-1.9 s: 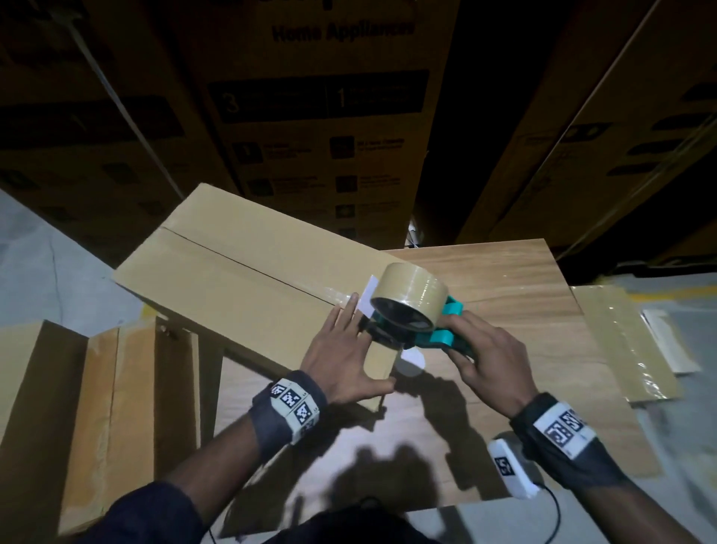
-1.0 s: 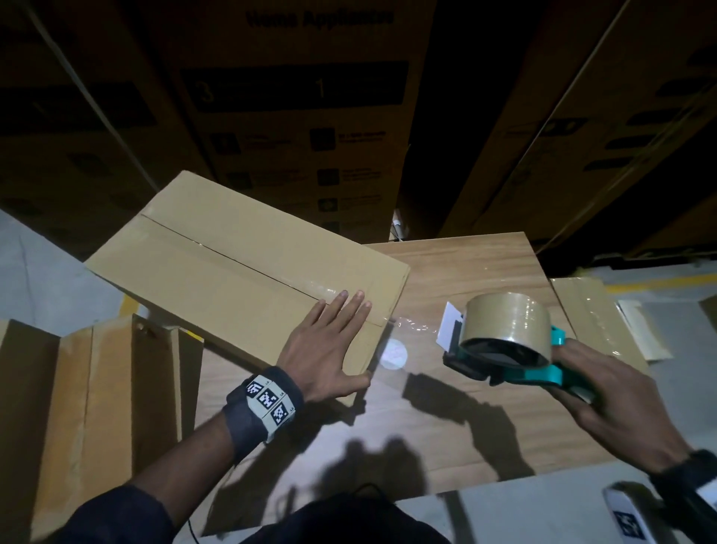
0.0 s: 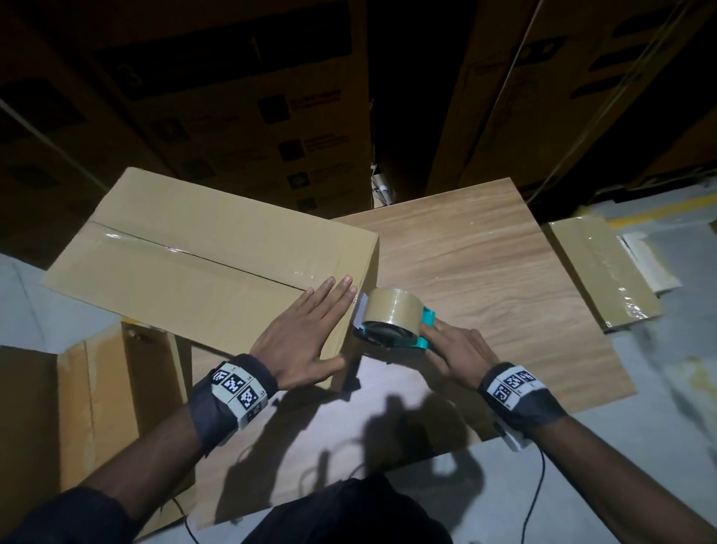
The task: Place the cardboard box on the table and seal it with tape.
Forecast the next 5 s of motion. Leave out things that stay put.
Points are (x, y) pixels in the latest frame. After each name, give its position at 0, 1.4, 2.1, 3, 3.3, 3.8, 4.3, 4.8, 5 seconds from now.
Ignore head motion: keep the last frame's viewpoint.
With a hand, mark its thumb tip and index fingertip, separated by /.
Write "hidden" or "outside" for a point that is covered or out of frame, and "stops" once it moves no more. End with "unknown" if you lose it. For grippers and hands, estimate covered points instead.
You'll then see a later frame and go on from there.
long tan cardboard box: (222, 267) (196, 316) (248, 317) (175, 406) stops
teal tape dispenser with tape roll: (393, 323) (445, 382) (411, 348) (301, 378) (295, 390) (314, 391) (287, 411) (337, 394) (366, 379)
left hand: (343, 357)/(351, 287) (252, 415)/(229, 348) (271, 415)/(264, 360) (206, 382)/(261, 403) (254, 427)/(261, 420) (231, 464)/(245, 442) (225, 444)/(221, 448) (175, 424)/(182, 410) (174, 421)/(182, 408)
right hand: (427, 355)/(414, 333) (435, 395)/(437, 398) (405, 393)/(411, 359) (339, 435)/(326, 401) (330, 456)/(321, 417) (348, 452)/(334, 423) (334, 453)/(315, 439) (387, 422)/(359, 410) (417, 410)/(393, 398)

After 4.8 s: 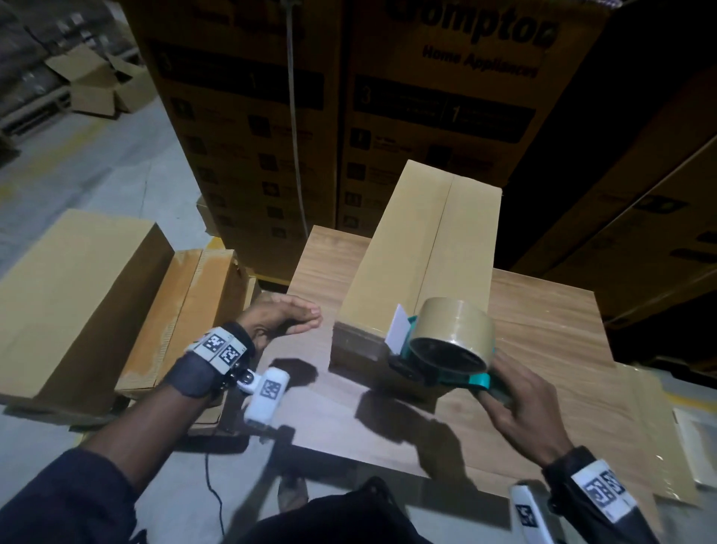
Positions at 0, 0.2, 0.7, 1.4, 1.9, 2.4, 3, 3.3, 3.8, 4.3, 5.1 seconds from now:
long tan cardboard box: (426, 271) (426, 271) (426, 271) (426, 271) (426, 271) (426, 271) (443, 270) (445, 266) (436, 256) (423, 264) (430, 270)
teal tape dispenser with tape roll: (447, 350) (473, 350) (459, 341) (455, 339) (455, 338) (455, 338) (456, 340) (456, 341) (403, 325) (510, 373) (507, 389)
left hand: (315, 316)/(317, 313) (311, 315)/(314, 312) (320, 306)/(318, 306) (330, 318)/(326, 319) (325, 330)/(311, 319) (357, 373)/(333, 314) (372, 358)/(376, 321) (367, 366)/(399, 341) (346, 343)/(365, 320) (340, 336)/(374, 312) (343, 336)/(373, 312)
right hand: (472, 392)/(468, 363) (501, 394)/(498, 367) (492, 384)/(488, 352) (490, 383)/(482, 347) (487, 383)/(481, 348) (487, 385)/(482, 351) (486, 384)/(482, 351) (490, 386)/(481, 357) (437, 377)/(423, 347) (546, 427)/(538, 396) (541, 443)/(536, 410)

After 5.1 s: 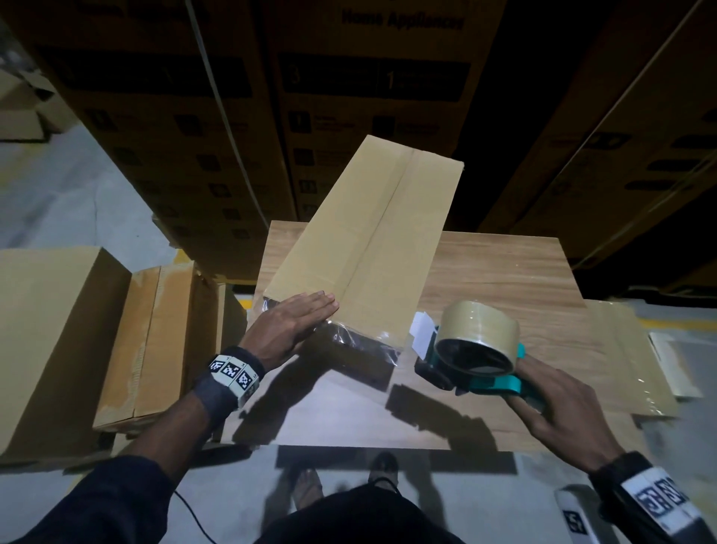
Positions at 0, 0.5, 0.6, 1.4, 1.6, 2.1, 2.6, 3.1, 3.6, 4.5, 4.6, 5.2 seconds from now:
long tan cardboard box: (365, 252) (364, 251) (364, 251) (355, 235) (355, 237) (355, 236) (356, 236) (358, 233) (381, 232) stops
teal tape dispenser with tape roll: (473, 353) (461, 353) (456, 353) (436, 333) (463, 335) (484, 373) (414, 360) (408, 377) (493, 374) (470, 388) stops
left hand: (309, 330)/(334, 301) (305, 330)/(334, 303) (311, 331)/(333, 302) (332, 346)/(372, 312) (324, 349)/(371, 314) (332, 356)/(371, 313) (344, 349)/(371, 314) (343, 347)/(377, 313) (408, 355)/(432, 299) (301, 292)/(298, 281) (292, 293)/(298, 289) (284, 309)/(295, 266)
right hand: (511, 399)/(501, 369) (501, 401)/(487, 370) (493, 400)/(479, 369) (455, 389)/(440, 356) (481, 394)/(471, 363) (508, 431)/(496, 402) (422, 409)/(417, 378) (422, 418)/(418, 396) (468, 406)/(473, 395) (467, 320)/(444, 322) (454, 326)/(437, 331) (462, 343)/(458, 287)

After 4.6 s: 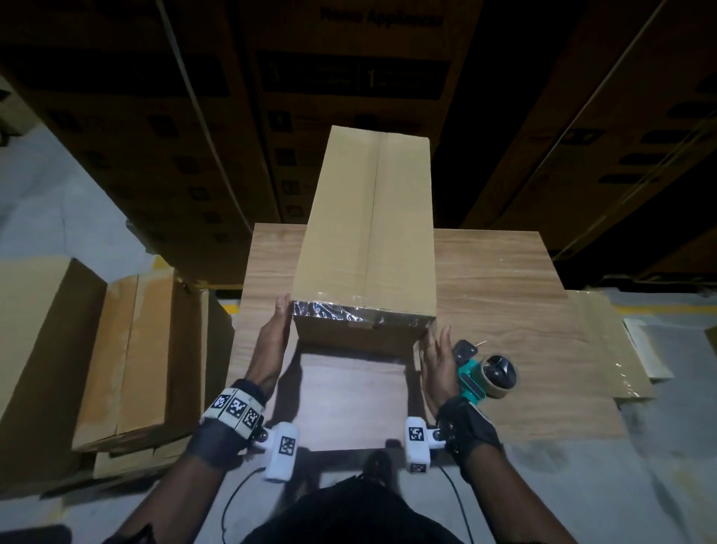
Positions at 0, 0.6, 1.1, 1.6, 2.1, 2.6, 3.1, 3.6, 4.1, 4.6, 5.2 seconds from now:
left hand: (282, 299)/(287, 294) (274, 315)/(283, 270) (288, 313)/(305, 281) (291, 315)/(304, 287) (295, 314)/(306, 288) (294, 314)/(306, 288) (295, 314)/(306, 288) (292, 313)/(305, 287) (288, 313)/(297, 300) (318, 320)/(327, 296) (360, 304)/(361, 299)
right hand: (446, 324)/(428, 328) (453, 339)/(448, 285) (435, 354)/(421, 296) (423, 357)/(422, 301) (411, 350)/(423, 298) (424, 354)/(417, 293) (432, 335)/(418, 286) (409, 338)/(413, 293) (423, 338)/(413, 293) (378, 326)/(382, 296) (368, 306)/(378, 301)

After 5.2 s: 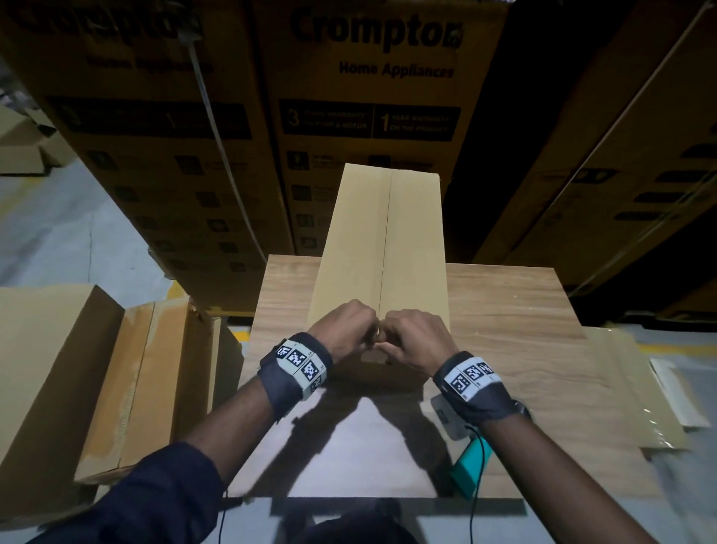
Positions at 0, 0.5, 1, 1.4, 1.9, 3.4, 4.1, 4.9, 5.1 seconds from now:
long tan cardboard box: (382, 267) (382, 267) (383, 271) (372, 274) (341, 280) (376, 297) (367, 288) (375, 268) (371, 267)
teal tape dispenser with tape roll: (482, 445) (482, 445) (482, 445) (482, 445) (482, 445) (482, 445) (482, 445) (495, 426) (501, 421)
left hand: (370, 344)/(370, 339) (372, 353)/(368, 342) (321, 349)/(310, 334) (310, 371)/(304, 361) (423, 405)/(415, 394) (282, 359)/(286, 308) (393, 395)/(380, 377) (384, 362)/(399, 335) (375, 353)/(392, 328)
right hand: (377, 346)/(388, 342) (380, 355)/(392, 339) (427, 365)/(431, 338) (453, 361)/(424, 344) (481, 294)/(463, 276) (397, 325)/(414, 327) (437, 305)/(444, 293) (459, 441)/(487, 440) (482, 430)/(488, 423)

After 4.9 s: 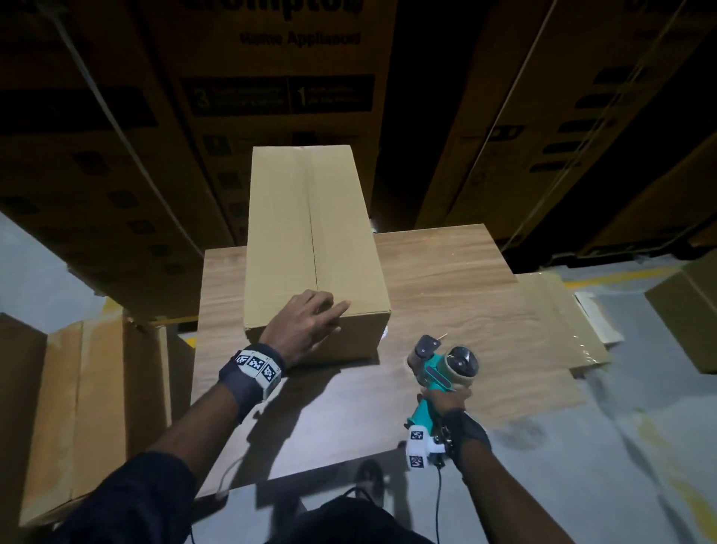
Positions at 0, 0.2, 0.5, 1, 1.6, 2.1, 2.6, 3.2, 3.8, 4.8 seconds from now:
teal tape dispenser with tape roll: (441, 370) (442, 361) (433, 309) (332, 305) (317, 304) (309, 302) (324, 272) (310, 285) (310, 290) (315, 289)
left hand: (332, 332)/(343, 303) (322, 326)/(334, 298) (321, 302)/(325, 293) (249, 278)/(311, 311) (277, 344)/(291, 338) (263, 341)/(269, 343) (206, 314)/(209, 321) (210, 310)/(212, 326) (219, 310)/(219, 327) (265, 346)/(223, 306)
right hand: (417, 393)/(441, 387) (434, 377)/(439, 371) (428, 352)/(436, 324) (371, 360)/(363, 337) (360, 359)/(352, 337) (357, 343)/(347, 323) (368, 307)/(366, 286) (367, 312)/(350, 297) stops

